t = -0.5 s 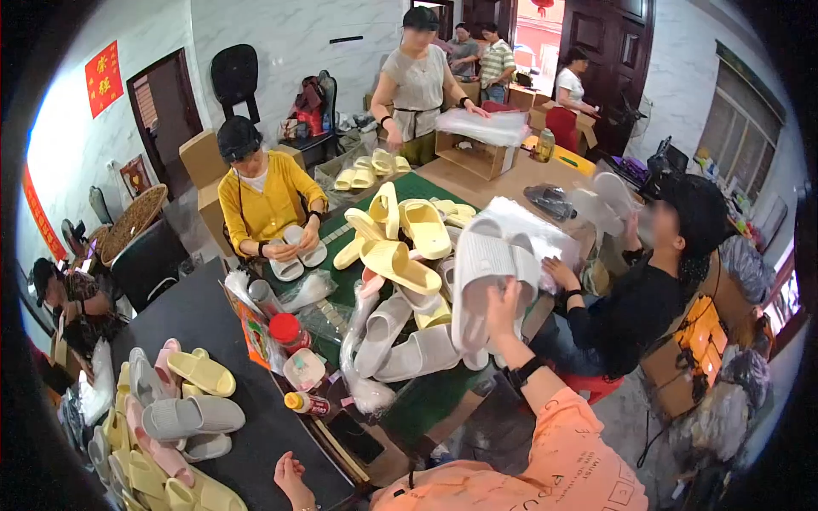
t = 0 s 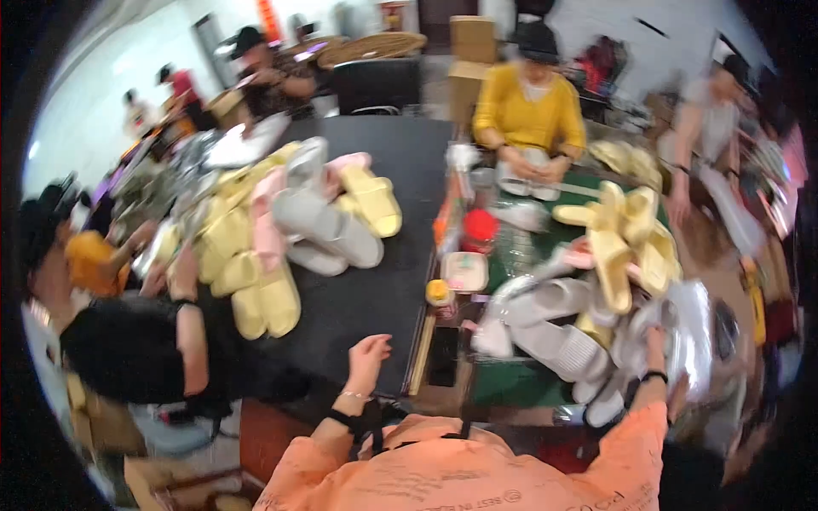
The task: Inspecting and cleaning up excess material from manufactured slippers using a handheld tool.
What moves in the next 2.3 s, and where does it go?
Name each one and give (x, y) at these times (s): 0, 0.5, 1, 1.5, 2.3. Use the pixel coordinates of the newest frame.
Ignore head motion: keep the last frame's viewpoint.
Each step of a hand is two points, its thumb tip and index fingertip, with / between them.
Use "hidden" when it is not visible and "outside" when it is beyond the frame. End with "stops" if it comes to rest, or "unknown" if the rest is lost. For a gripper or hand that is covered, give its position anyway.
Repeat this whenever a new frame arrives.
pair of light gray slippers: (643, 337) (630, 327) (627, 318) stops
single gray slipper: (327, 227) (327, 227) (304, 242) (322, 297) (322, 297)
left hand: (366, 351)/(373, 347) (318, 299)/(325, 300) (303, 250)/(312, 254) (293, 338)/(293, 335) (409, 472)/(416, 469)
right hand: (627, 311)/(630, 310) (633, 333)/(643, 324) (509, 375)/(509, 368) outside (480, 503)/(486, 499)

